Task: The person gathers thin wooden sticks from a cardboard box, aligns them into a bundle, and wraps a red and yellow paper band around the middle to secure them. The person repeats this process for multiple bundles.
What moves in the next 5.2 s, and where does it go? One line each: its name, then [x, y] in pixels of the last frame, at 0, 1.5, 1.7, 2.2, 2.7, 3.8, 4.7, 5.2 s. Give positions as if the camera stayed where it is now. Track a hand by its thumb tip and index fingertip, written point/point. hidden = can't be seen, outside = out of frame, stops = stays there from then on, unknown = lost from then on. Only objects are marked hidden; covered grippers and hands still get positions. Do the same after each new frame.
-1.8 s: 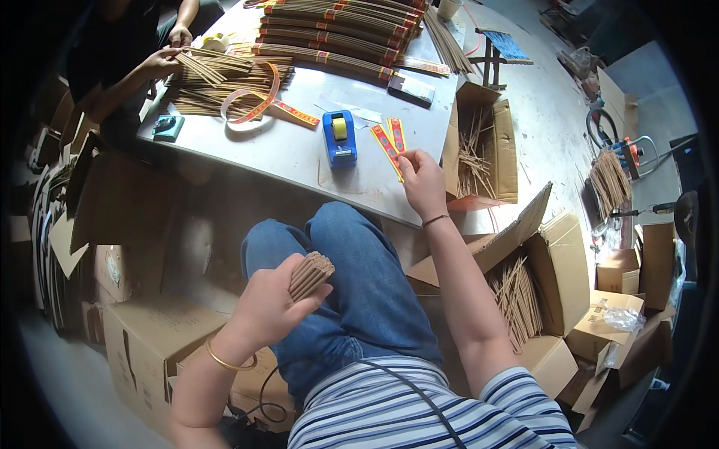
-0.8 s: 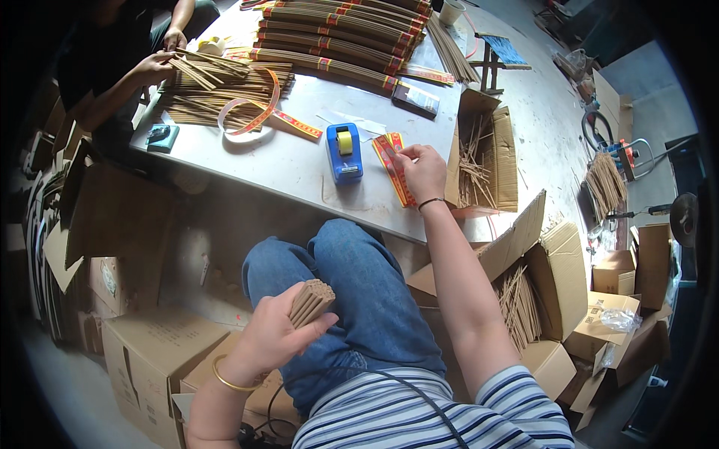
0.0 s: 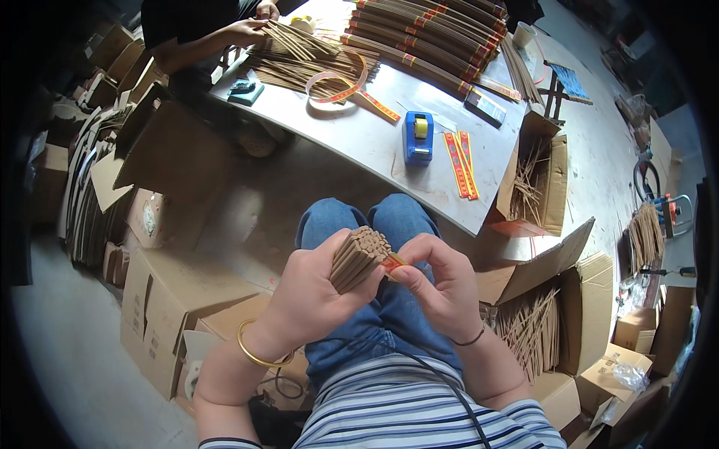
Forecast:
stick bundle with red and yellow bands: [346, 272] [378, 322] [378, 330] [378, 348] [372, 358] [359, 394] [337, 346] [321, 346]
red and yellow paper band: [393, 264] [431, 357] [420, 360] [429, 380] [441, 386] [485, 409] [454, 368] [442, 386]
left hand: [379, 275]/[370, 260] [359, 294]/[386, 305] [362, 293]/[398, 316] [364, 312]/[395, 339] [364, 317]/[404, 347] [398, 349]/[408, 406] [423, 351]/[424, 328] [411, 360]/[411, 332]
right hand: [395, 277]/[400, 267] [404, 341]/[425, 324] [407, 340]/[427, 326] [402, 360]/[428, 337] [404, 365]/[428, 344] [416, 411]/[425, 359] [428, 358]/[429, 342] [435, 356]/[433, 345]

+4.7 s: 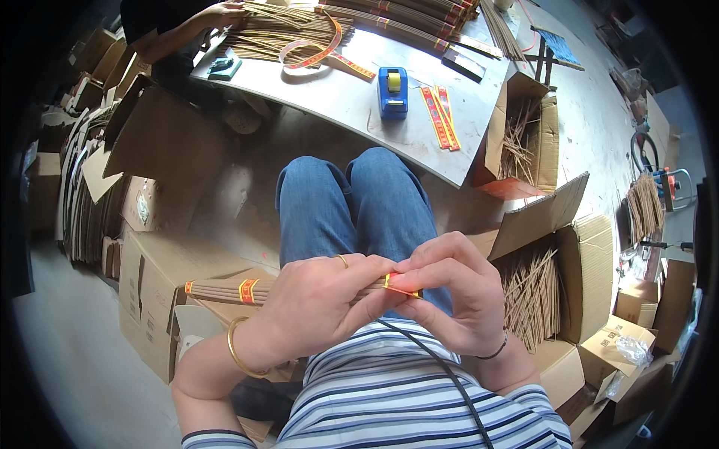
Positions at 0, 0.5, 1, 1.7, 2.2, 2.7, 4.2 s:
stick bundle with red and yellow bands: [301, 292] [286, 294] [285, 289] [293, 293] [296, 293] [305, 295] [360, 254]
red and yellow paper band: [400, 285] [413, 309] [411, 303] [420, 315] [419, 307] [432, 309] [378, 251]
left hand: [395, 297]/[396, 271] [385, 309]/[383, 277] [385, 305]/[396, 263] [391, 305]/[397, 274] [394, 306]/[400, 270] [401, 300]/[409, 268] [367, 245]/[382, 209]
right hand: [400, 304]/[398, 282] [408, 302]/[402, 285] [414, 300]/[397, 282] [409, 318]/[405, 301] [408, 315]/[404, 303] [413, 312]/[414, 303] [382, 295]/[400, 271]

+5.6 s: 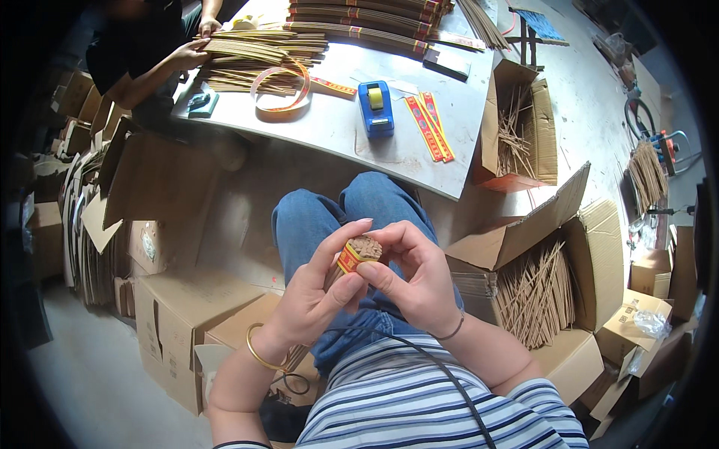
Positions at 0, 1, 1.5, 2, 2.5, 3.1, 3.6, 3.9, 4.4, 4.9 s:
stick bundle with red and yellow bands: [339, 281] [332, 269] [326, 272] [323, 270] [322, 269] [316, 281] [348, 299] [363, 303] [365, 309] [342, 311]
red and yellow paper band: [353, 259] [322, 248] [323, 254] [323, 251] [327, 249] [328, 247] [361, 272] [377, 282] [384, 290] [368, 280]
small piece of clear tape: hidden hidden hidden [384, 130] [387, 133] [346, 283] [356, 302] [369, 318] [381, 325] hidden
left hand: [358, 276]/[362, 224] [337, 262]/[350, 228] [333, 267]/[346, 233] [331, 264]/[343, 231] [331, 261]/[344, 225] [320, 262]/[330, 216] [351, 307]/[362, 245] [363, 324]/[372, 254] [375, 337]/[375, 259] [363, 329]/[369, 248]
right hand: [363, 267]/[366, 240] [390, 118]/[392, 120] [389, 121]/[386, 127] [389, 127]/[387, 134] [387, 131]/[390, 137] [356, 273]/[356, 266] [364, 295]/[361, 293] [374, 309]/[373, 307] [383, 321]/[420, 216] [380, 332]/[351, 249]

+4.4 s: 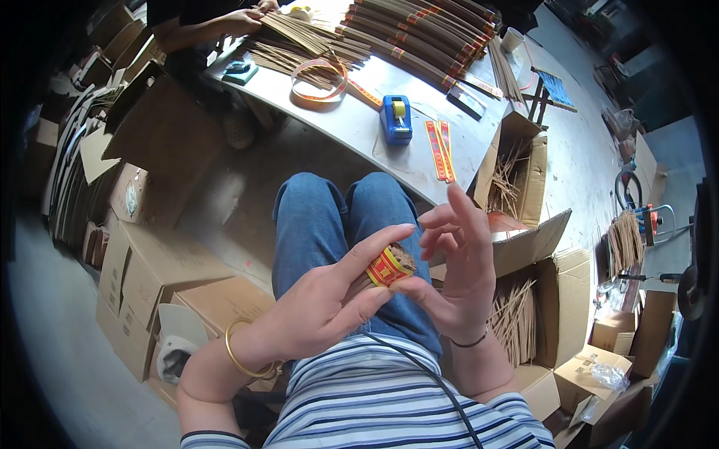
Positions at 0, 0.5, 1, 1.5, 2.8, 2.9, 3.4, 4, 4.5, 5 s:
stick bundle with red and yellow bands: [351, 294] [328, 291] [320, 287] [309, 156] outside stops
red and yellow paper band: [385, 267] [371, 256] [369, 231] [278, 50] outside outside hidden hidden hidden hidden
left hand: [384, 293]/[393, 227] [380, 278]/[394, 213] [363, 224]/[397, 188] outside/[314, 18] [353, 164]/[358, 166] [349, 161]/[355, 164] [330, 150]/[339, 156] [360, 195]/[363, 202] [368, 207]/[371, 214] [397, 210]/[400, 204]
right hand: [394, 279]/[447, 188] [405, 272]/[381, 209] [402, 252]/[384, 184] [314, 271]/[315, 250] [472, 19]/[475, 16] [505, 41]/[507, 38] [508, 316]/[522, 316] [508, 328]/[530, 320] [505, 331]/[521, 325] [511, 334]/[526, 329]

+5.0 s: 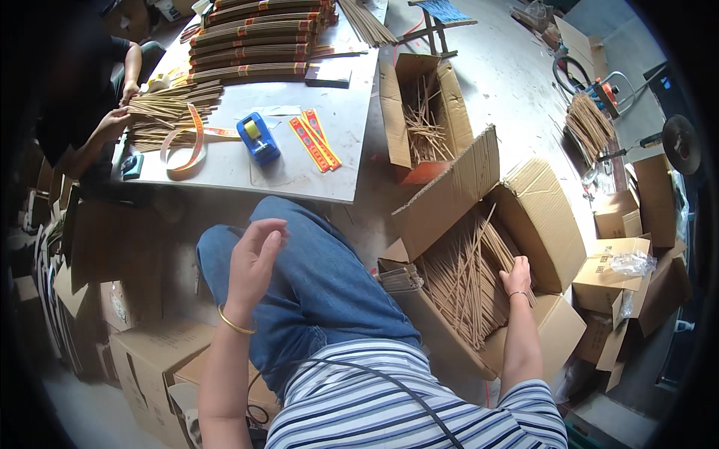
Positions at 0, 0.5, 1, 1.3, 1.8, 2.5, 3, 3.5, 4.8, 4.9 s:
blue tape dispenser: [257, 138] [257, 137] [273, 126] stops
bunch of unbanded wooden sticks: [503, 254] [532, 257] [555, 232] [326, 174] [229, 133] [184, 127] [195, 225] [191, 254] stops
left hand: [278, 233]/[282, 225] [279, 148]/[246, 126] [321, 150]/[299, 106] [359, 176]/[322, 117] [251, 130]/[234, 103] [169, 72]/[169, 77] [164, 177]/[169, 172] [143, 212]/[159, 212] [152, 219]/[165, 232] [153, 223]/[167, 238]
right hand: [502, 273]/[515, 261] [532, 284]/[544, 273] [536, 259]/[540, 257] [375, 263]/[385, 236] [251, 179]/[255, 150] [239, 200]/[249, 183] [251, 288]/[259, 270] [248, 318]/[253, 296] [257, 304]/[254, 279] [251, 303]/[252, 279]

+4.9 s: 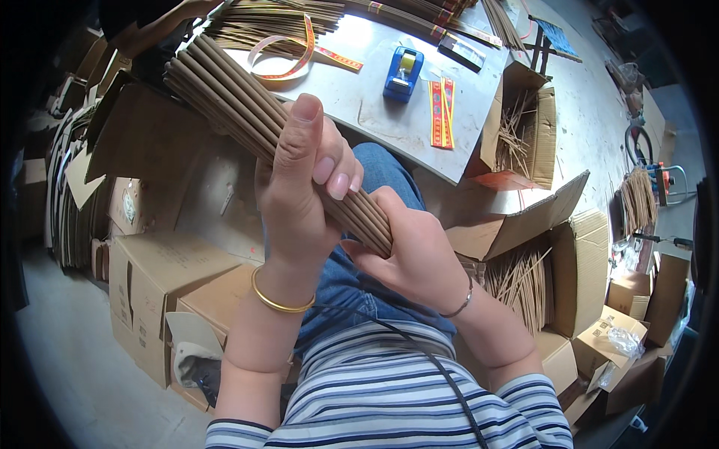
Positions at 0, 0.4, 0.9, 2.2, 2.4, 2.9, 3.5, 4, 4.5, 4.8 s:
bunch of unbanded wooden sticks: [317, 175] [311, 167] [324, 184] [315, 202] [319, 227] [294, 223] [289, 228] [297, 231] [307, 214] [315, 232]
left hand: [301, 109]/[310, 139] [325, 106]/[320, 125] [300, 112]/[314, 144] [286, 132]/[292, 173] [272, 148]/[276, 181] [261, 155]/[276, 190] [249, 160]/[268, 201] [269, 170]/[283, 204] [290, 140]/[312, 187] [275, 148]/[300, 191]
right hand: [350, 255]/[362, 228] [351, 232]/[369, 213] [349, 275]/[363, 256] [346, 265]/[363, 244] [348, 313]/[355, 291] [345, 276]/[363, 252] [342, 308]/[355, 278] [341, 317]/[344, 284] [343, 297]/[359, 284] [353, 325]/[366, 316]

